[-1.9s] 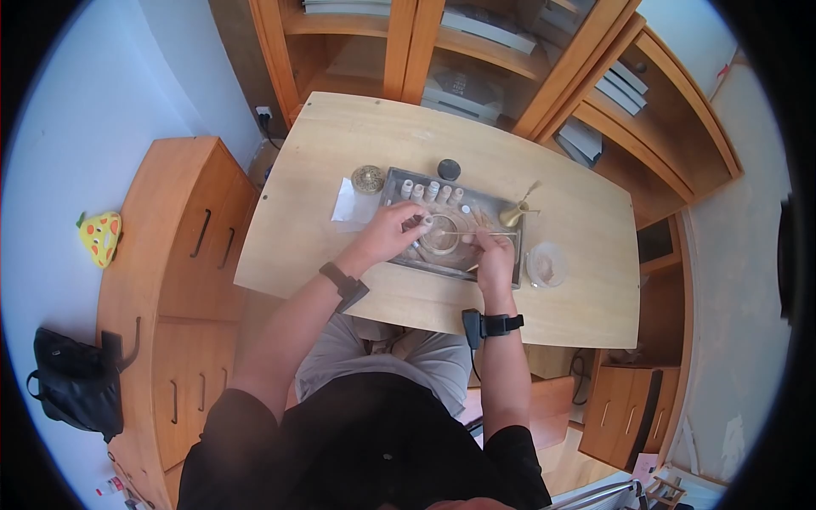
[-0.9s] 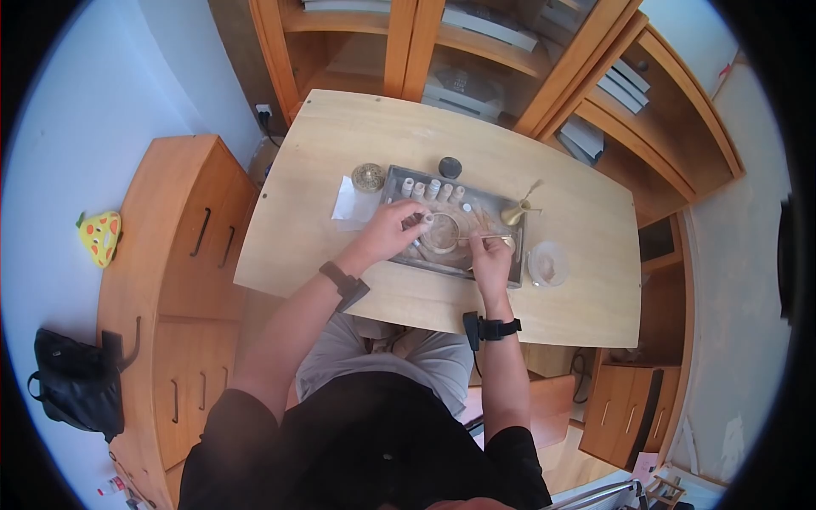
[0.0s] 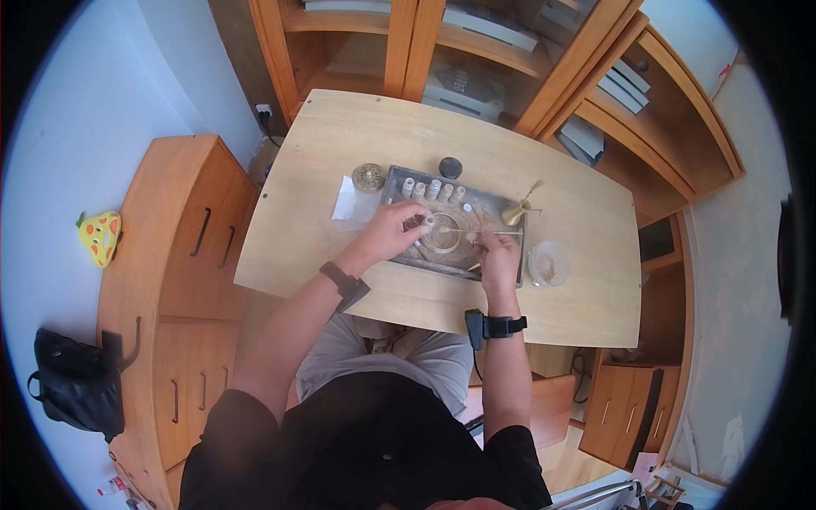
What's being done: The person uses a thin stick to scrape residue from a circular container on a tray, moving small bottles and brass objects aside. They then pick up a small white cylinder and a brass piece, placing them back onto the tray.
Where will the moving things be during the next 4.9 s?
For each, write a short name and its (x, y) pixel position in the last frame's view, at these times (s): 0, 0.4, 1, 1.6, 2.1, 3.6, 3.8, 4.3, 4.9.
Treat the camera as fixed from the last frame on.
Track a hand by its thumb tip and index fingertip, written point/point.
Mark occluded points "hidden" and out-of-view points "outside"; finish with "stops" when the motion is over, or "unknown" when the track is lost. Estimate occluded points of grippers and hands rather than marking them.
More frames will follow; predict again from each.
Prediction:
right hand: (484, 226)/(475, 229) (475, 221)/(468, 221) (459, 229)/(454, 232) (477, 230)/(468, 233) (474, 219)/(467, 220) (472, 236)/(463, 244) (472, 234)/(463, 242) (470, 230)/(462, 239) (492, 231)/(484, 233)

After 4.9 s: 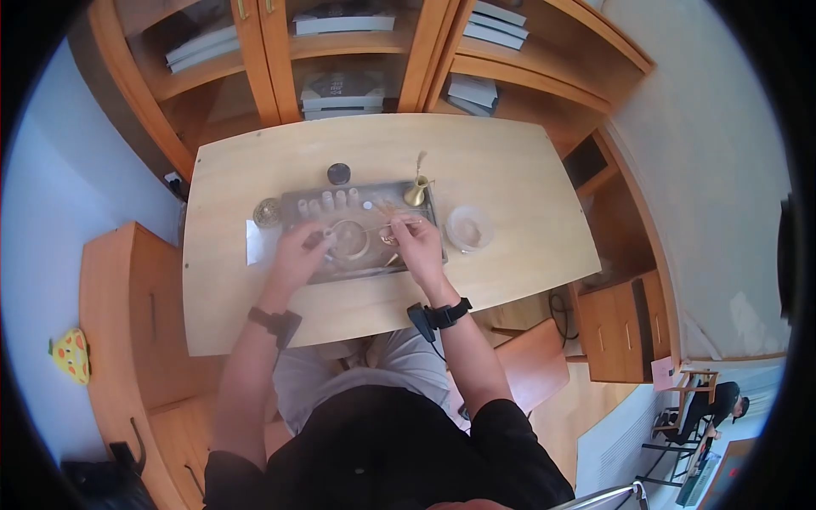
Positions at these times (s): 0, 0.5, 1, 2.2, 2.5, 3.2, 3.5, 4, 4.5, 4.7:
clear plastic cup: (468, 228) (468, 228) (467, 224) (355, 213) (349, 217) (346, 216) (366, 213) (385, 221) (381, 217) (420, 227)
right hand: (392, 220)/(387, 225) (420, 236)/(425, 226) (447, 238)/(491, 211) (370, 225)/(347, 198) (357, 224)/(334, 200) (356, 222)/(332, 195) (378, 228)/(357, 187) (387, 238)/(385, 191) (384, 233)/(377, 188) (411, 251)/(431, 197)

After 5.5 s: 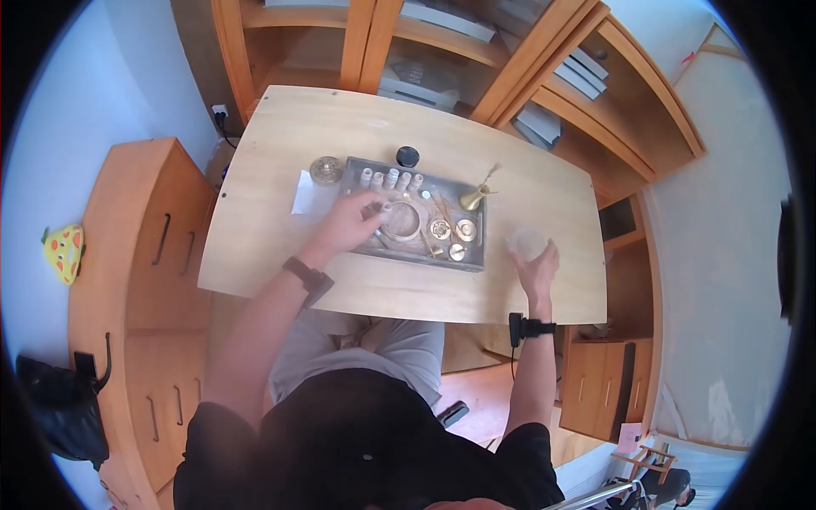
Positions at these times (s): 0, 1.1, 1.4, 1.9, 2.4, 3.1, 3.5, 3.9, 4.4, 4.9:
right hand: (515, 249)/(548, 237) (438, 226)/(438, 229) (444, 220)/(442, 224) (447, 203)/(438, 211) (435, 206)/(426, 219) (437, 205)/(427, 216) (455, 204)/(445, 208) (465, 203)/(455, 207) (452, 205)/(443, 207) (438, 217)/(435, 217)

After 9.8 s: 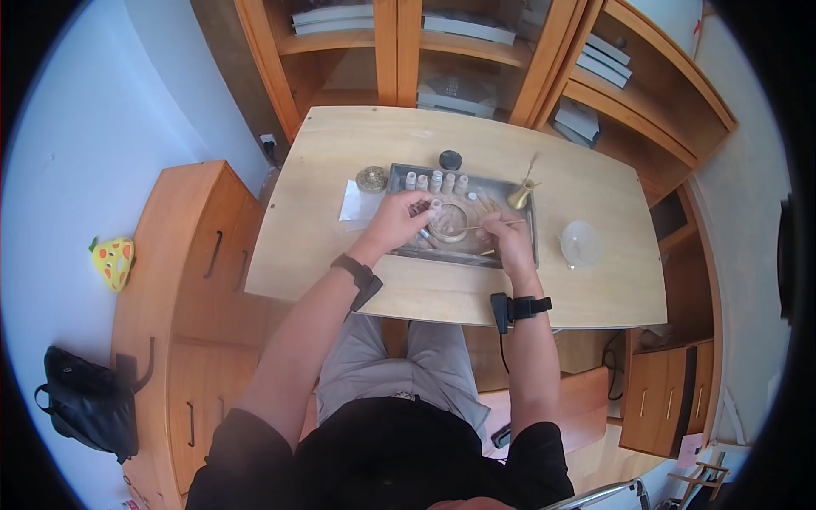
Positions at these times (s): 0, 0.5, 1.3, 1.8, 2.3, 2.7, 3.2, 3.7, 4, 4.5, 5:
thin brass spoon stick: (487, 224) (487, 209) (491, 223) (491, 230) (488, 227) (486, 207) (488, 213) (484, 230) (481, 226) (486, 209) (489, 216)
right hand: (487, 221)/(482, 224) (493, 209)/(489, 209) (485, 222)/(483, 222) (485, 229)/(481, 229) (489, 223)/(484, 224) (488, 208)/(484, 208) (483, 214)/(479, 208) (475, 231)/(469, 230) (484, 223)/(477, 223) (490, 210)/(484, 207) (484, 215)/(480, 210)

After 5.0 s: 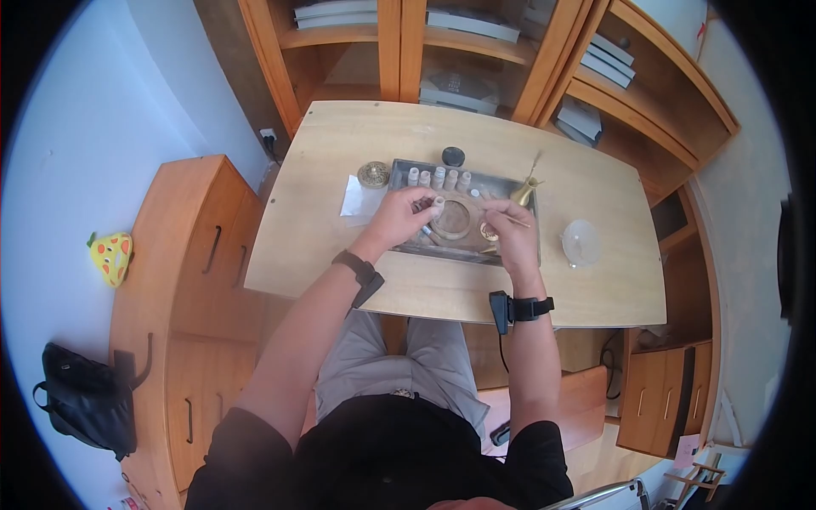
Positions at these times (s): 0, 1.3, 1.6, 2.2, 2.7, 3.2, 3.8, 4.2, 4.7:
thin brass spoon stick: (492, 213) (489, 208) (490, 214) (489, 229) (489, 225) (488, 212) (485, 226) (483, 229) (490, 215)
right hand: (487, 213)/(483, 207) (493, 210)/(487, 204) (482, 215)/(476, 208) (480, 230)/(475, 226) (489, 225)/(482, 222) (484, 214)/(478, 208) (479, 227)/(473, 223) (479, 229)/(472, 226) (494, 216)/(487, 212)

